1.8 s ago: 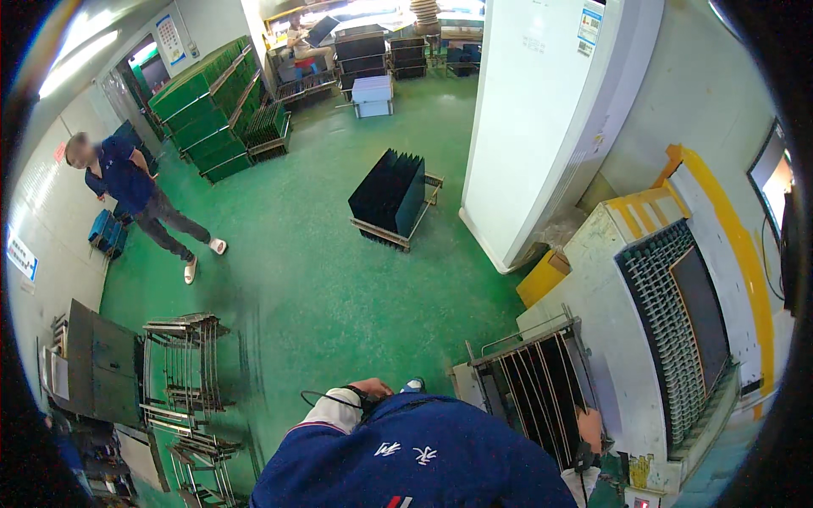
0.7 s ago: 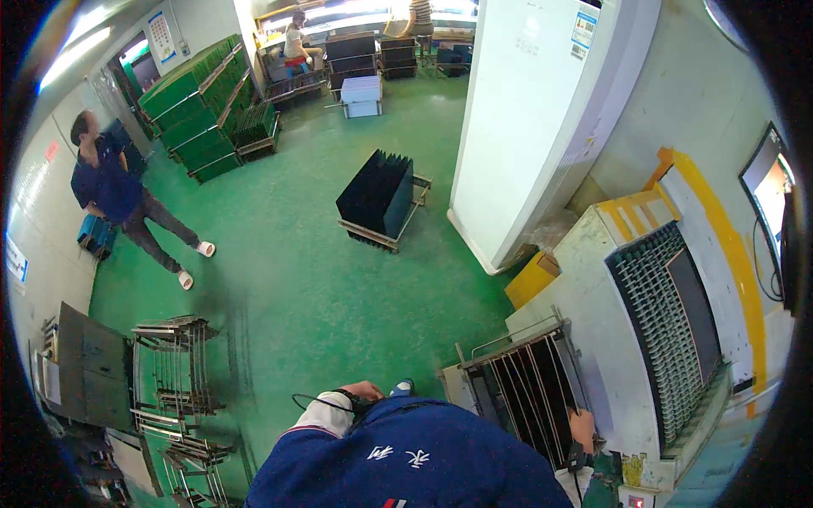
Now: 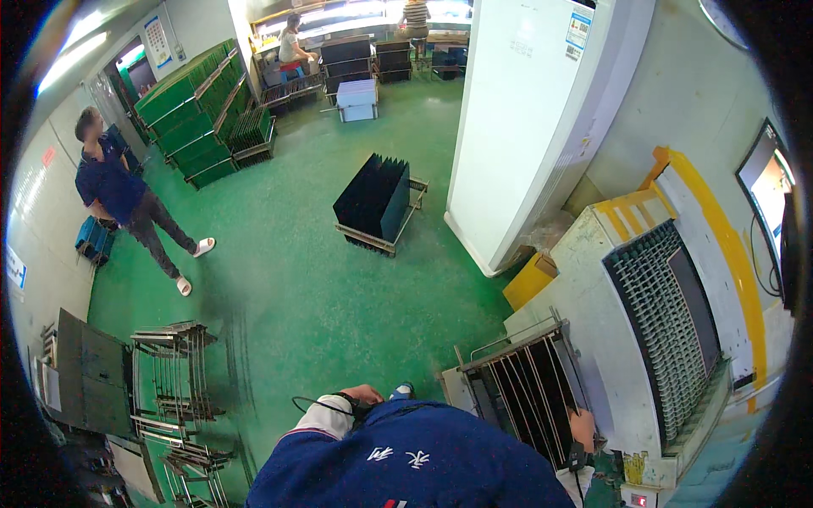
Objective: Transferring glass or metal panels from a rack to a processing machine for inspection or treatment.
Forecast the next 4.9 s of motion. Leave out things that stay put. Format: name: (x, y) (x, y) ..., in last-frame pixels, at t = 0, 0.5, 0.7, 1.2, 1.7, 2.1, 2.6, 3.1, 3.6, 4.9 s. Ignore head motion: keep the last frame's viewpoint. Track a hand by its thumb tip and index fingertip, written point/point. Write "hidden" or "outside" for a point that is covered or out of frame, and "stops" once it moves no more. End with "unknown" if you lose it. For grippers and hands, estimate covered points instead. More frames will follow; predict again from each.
black copper-edged panel: (553, 390) (553, 390) (553, 390) (553, 390) (551, 391) (586, 396) (695, 353) (674, 342) (693, 329) (693, 310)
right hand: (570, 408)/(573, 415) (570, 409)/(573, 416) (572, 409)/(576, 415) (571, 413)/(575, 415) (569, 415)/(574, 417) (610, 421)/(620, 422) (675, 443)/(689, 433) (661, 386)/(660, 386) (668, 363)/(658, 361) (653, 350)/(658, 344)

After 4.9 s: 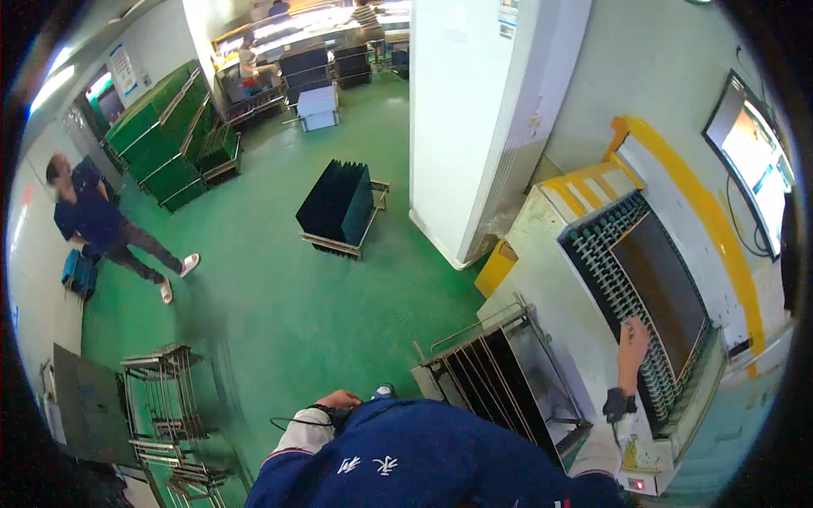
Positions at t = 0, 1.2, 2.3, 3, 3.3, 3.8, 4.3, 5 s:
right hand: (627, 328)/(632, 321) (537, 397)/(543, 403) stops

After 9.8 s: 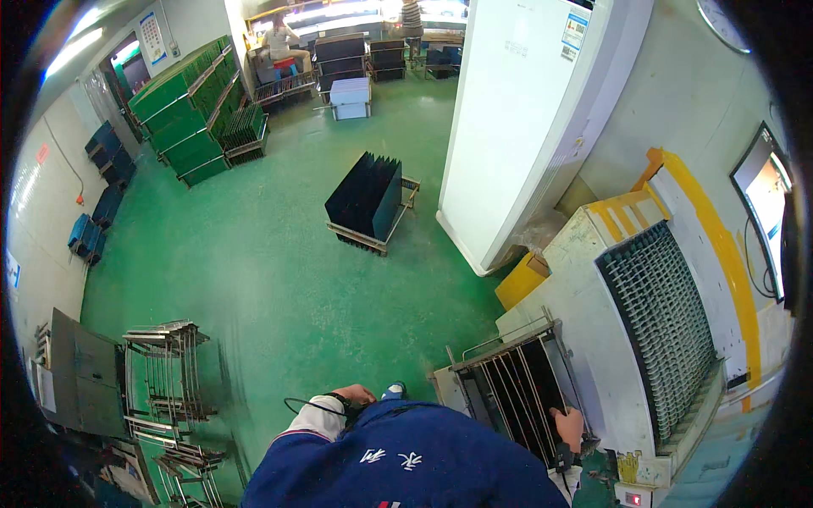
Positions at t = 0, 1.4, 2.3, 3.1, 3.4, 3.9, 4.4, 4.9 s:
black copper-edged panel: (544, 387) (544, 387) (544, 387) (544, 387) (544, 387) (544, 387) (546, 396) (677, 360)
right hand: (555, 413)/(564, 414) (556, 411)/(563, 416) (554, 412)/(561, 413) (556, 411)/(564, 415) (555, 412)/(563, 415) (555, 410)/(563, 414) (558, 414)/(564, 414) (687, 425)/(690, 420)

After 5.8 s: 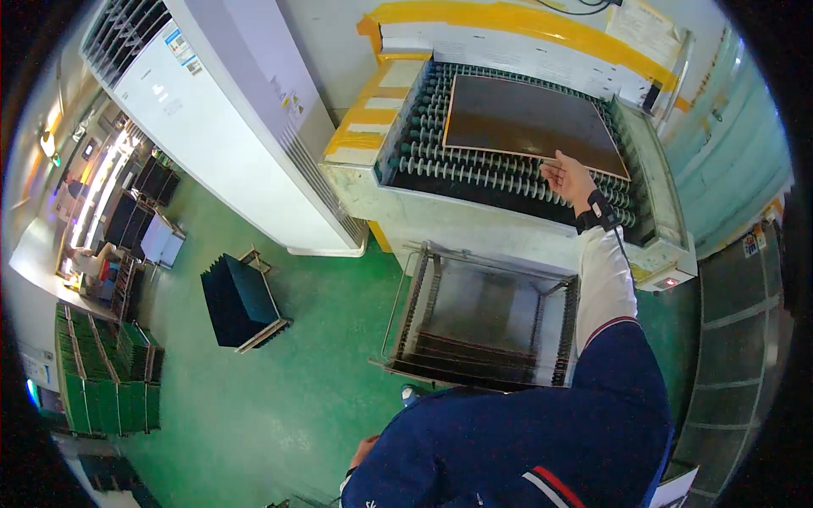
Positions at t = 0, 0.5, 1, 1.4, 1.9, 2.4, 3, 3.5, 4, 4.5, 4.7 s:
black copper-edged panel: (531, 121) (530, 117) (539, 90) stops
black copper-edged panel: (476, 347) (476, 347) (476, 347) (476, 347) (470, 347) (470, 343) (473, 340) (531, 250) (533, 200) (544, 164) (545, 162)
right hand: (558, 152)/(549, 160) (530, 161)/(539, 145) (490, 217)/(486, 202) (502, 353)/(497, 334) (516, 353)/(520, 337) (514, 341)/(517, 337) (506, 344)/(514, 344) (633, 273)/(634, 282) (587, 245)/(590, 247) (552, 217)/(544, 228) (546, 204)/(548, 199)

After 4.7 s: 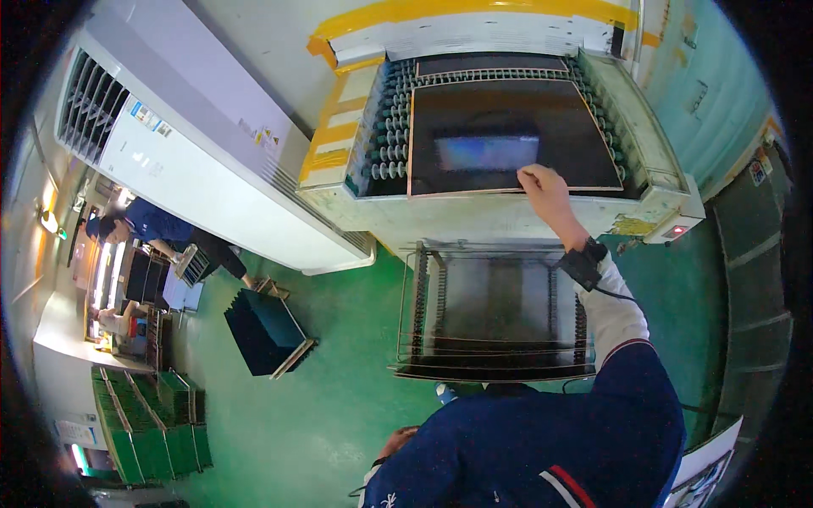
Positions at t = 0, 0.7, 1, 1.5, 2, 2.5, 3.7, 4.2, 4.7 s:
black copper-edged panel: (508, 137) (508, 123) (502, 129) (472, 124) (472, 124) (472, 124) (472, 124) (472, 124) hidden
black copper-edged panel: (493, 345) (493, 345) (493, 345) (493, 345) (493, 345) (478, 320) (483, 324) (477, 312) (515, 160)
right hand: (520, 180)/(523, 173) (516, 167)/(522, 146) (514, 172)/(517, 154) (501, 319)/(500, 306) (505, 327)/(514, 324) (507, 321)/(517, 312) (510, 324)/(519, 319) (548, 313)/(561, 303) (597, 249)/(595, 234)

